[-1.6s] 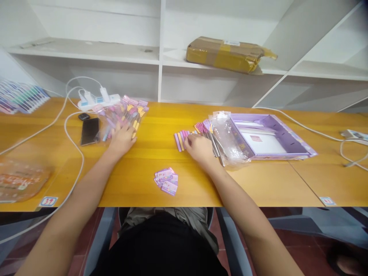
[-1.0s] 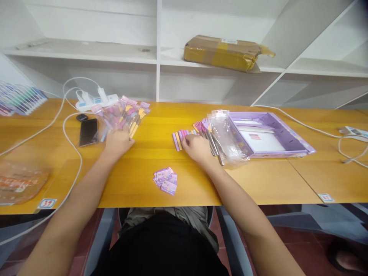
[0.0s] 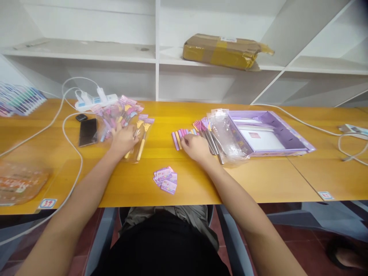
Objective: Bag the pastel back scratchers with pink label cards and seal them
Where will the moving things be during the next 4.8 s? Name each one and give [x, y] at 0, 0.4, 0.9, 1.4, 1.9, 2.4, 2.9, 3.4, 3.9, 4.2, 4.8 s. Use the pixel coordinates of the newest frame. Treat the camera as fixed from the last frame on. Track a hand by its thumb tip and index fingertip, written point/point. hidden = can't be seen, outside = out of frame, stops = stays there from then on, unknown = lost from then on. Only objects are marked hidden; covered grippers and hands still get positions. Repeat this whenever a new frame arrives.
yellow back scratcher with metal shaft: [134, 138] [153, 148] [148, 155] [140, 171] [136, 167] [162, 158] [156, 153] [154, 154] [155, 147] [160, 147] [177, 151]
yellow handle grip: [128, 153] [126, 161] [122, 174] [116, 191] [119, 188] [142, 176] hidden hidden hidden hidden [160, 153]
clear plastic sleeve: [133, 141] [156, 147] [152, 155] [141, 169] [140, 166] [166, 154] [189, 132] [238, 102] [225, 132] hidden hidden
pink label card: [143, 117] [178, 140] [174, 145] [170, 147] [185, 141] [167, 179] hidden hidden hidden hidden hidden
left hand: [138, 136]/[136, 130] [146, 153]/[153, 150] [161, 159]/[155, 155] [160, 162]/[167, 148] [156, 156]/[152, 156] [162, 170]/[158, 169] [160, 163]/[158, 164] [158, 163]/[158, 164] [155, 152]/[159, 155] [159, 153]/[158, 151] [163, 158]/[163, 157]
right hand: [183, 139]/[184, 145] [175, 145]/[177, 130] [174, 146]/[170, 139] [179, 143]/[178, 141] [185, 135]/[183, 143] [179, 136]/[178, 142] [188, 135]/[190, 137] [248, 114]/[241, 116] [236, 123]/[235, 120] [181, 149]/[188, 150] [170, 148]/[178, 160]

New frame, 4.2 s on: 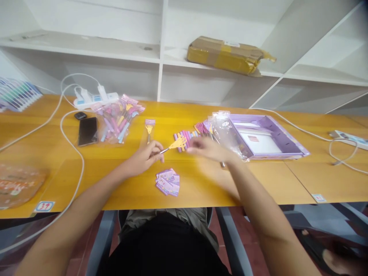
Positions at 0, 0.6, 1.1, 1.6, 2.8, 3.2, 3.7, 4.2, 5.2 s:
yellow back scratcher with metal shaft: [167, 150] [183, 153] [188, 158] [246, 138] [213, 139] stops
second yellow back scratcher with metal shaft: [149, 136] [149, 136] [149, 136] [149, 136] [149, 136] [149, 136] [147, 139] [166, 145] [155, 160]
yellow handle grip: hidden [163, 155] [162, 156] hidden [160, 149] [179, 139] [188, 139] [199, 139] [199, 139]
second yellow handle grip: [154, 149] [154, 149] [154, 149] [154, 149] [154, 149] [154, 149] [147, 151] hidden hidden
second clear plastic sleeve: [148, 136] [148, 136] [148, 136] [148, 136] [148, 136] [148, 136] [147, 140] [170, 143] [150, 159]
second pink label card: [150, 122] [150, 122] [150, 122] [150, 122] [150, 122] [150, 122] [151, 123] [188, 130] [174, 151]
left hand: [163, 155]/[162, 153] [167, 160]/[166, 158] [163, 156]/[162, 161] unknown
right hand: [185, 151]/[191, 152] [175, 150]/[182, 162] [173, 152]/[184, 163] [226, 131]/[228, 144] [180, 148]/[181, 146] [180, 142]/[183, 146] [195, 138]/[199, 139] [184, 138]/[183, 143] [177, 149]/[175, 150]

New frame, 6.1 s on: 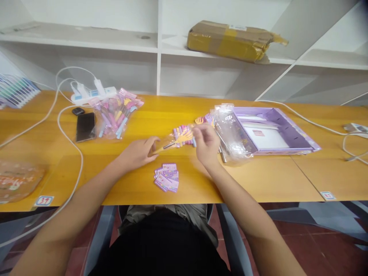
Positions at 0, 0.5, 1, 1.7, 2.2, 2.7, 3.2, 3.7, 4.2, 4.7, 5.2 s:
second yellow back scratcher with metal shaft: [172, 143] [162, 143] [163, 138] [176, 150] [184, 153] [187, 153] [189, 154] [190, 158] [197, 161] [200, 162] [201, 156]
second yellow handle grip: [157, 151] [150, 150] [154, 151] [159, 152] [162, 154] [163, 152] [165, 154] [164, 157] [166, 161] [170, 162] [161, 161]
second clear plastic sleeve: [181, 138] [205, 125] [249, 90] [229, 130] hidden hidden hidden hidden hidden hidden hidden
left hand: [156, 155]/[159, 143] [157, 149]/[158, 147] [155, 145]/[157, 145] [162, 153]/[161, 152] [164, 155]/[161, 157] [164, 153]/[162, 156] [165, 156]/[163, 158] [160, 157]/[159, 161] [164, 164]/[161, 166] [166, 167]/[163, 169] [163, 165]/[153, 170]
right hand: [190, 133]/[187, 138] [204, 125]/[202, 127] [250, 111]/[247, 114] [167, 152]/[182, 155] [167, 149]/[178, 160] [172, 150]/[187, 159] [171, 152]/[184, 160] [168, 154]/[183, 162] [180, 160]/[194, 166] [187, 161]/[202, 166] [196, 155]/[214, 161]

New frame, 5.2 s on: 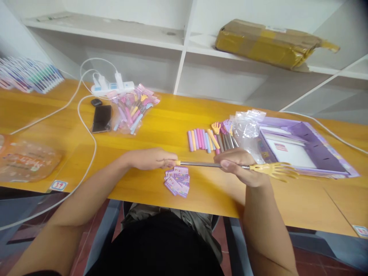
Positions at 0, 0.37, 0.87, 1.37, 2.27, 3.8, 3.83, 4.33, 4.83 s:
second yellow back scratcher with metal shaft: [236, 166] [312, 142] [239, 142] [229, 142] [252, 143] stops
pink back scratcher with metal shaft: hidden hidden hidden hidden [127, 109] [152, 132] [152, 132] [150, 136] [164, 150]
second yellow handle grip: [177, 163] [163, 137] [172, 138] [170, 147] [215, 137] [222, 137] stops
pink handle grip: hidden hidden hidden hidden hidden [157, 158] [153, 156] [145, 152] [135, 147]
third clear plastic sleeve: hidden hidden hidden hidden [127, 109] [152, 132] [151, 133] [152, 135] [164, 150]
third pink label card: hidden hidden hidden hidden hidden [149, 114] [150, 115] [170, 125] [191, 152]
left hand: [178, 166]/[166, 169] [166, 138]/[156, 145] [168, 137]/[161, 145] [170, 140]/[163, 145] [138, 120]/[140, 117] [168, 150]/[160, 152] [167, 146]/[159, 149] [149, 141]/[153, 123] [165, 154]/[166, 152]
right hand: [217, 161]/[236, 171] [309, 138]/[308, 153] [229, 133]/[236, 136] [222, 134]/[222, 136] [212, 140]/[215, 145] [201, 143]/[204, 150] [201, 143]/[204, 150] [201, 143]/[200, 141] [183, 159]/[183, 139]

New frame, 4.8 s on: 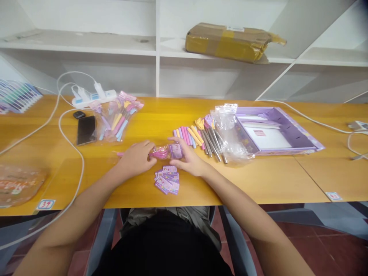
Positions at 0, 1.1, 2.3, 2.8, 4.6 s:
pink back scratcher with metal shaft: [151, 153] [151, 163] [151, 162] [151, 156] [165, 152]
third clear plastic sleeve: [151, 153] [147, 163] [149, 161] [154, 156] [229, 137]
third pink label card: [175, 151] [170, 149] [173, 150] [168, 166] [168, 166]
left hand: [152, 157]/[153, 155] [162, 163]/[167, 151] [159, 161]/[165, 150] [162, 159]/[161, 148] [161, 156]/[162, 152]
right hand: [168, 159]/[166, 140] [179, 144]/[179, 137] [180, 144]/[180, 147] [169, 160]/[169, 154] [214, 122]/[214, 114]

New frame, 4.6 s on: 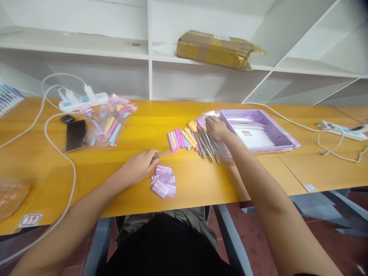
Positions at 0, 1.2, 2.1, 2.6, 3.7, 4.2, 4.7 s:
pink back scratcher with metal shaft: [161, 156] [171, 158] [175, 157] [180, 153] [183, 158] [257, 129] [213, 138]
pink handle grip: hidden hidden hidden [158, 153] [158, 156] [146, 143] [148, 147]
left hand: [157, 159]/[158, 156] [156, 162]/[154, 164] [156, 158]/[152, 161] [159, 154]/[152, 158] [160, 158]/[151, 161] [146, 142]/[142, 147] [150, 147]/[145, 153]
right hand: [206, 124]/[206, 117] [162, 154]/[170, 165] [166, 152]/[175, 165] [170, 151]/[181, 162] [162, 154]/[173, 165] [243, 114]/[240, 125] [209, 125]/[206, 127]

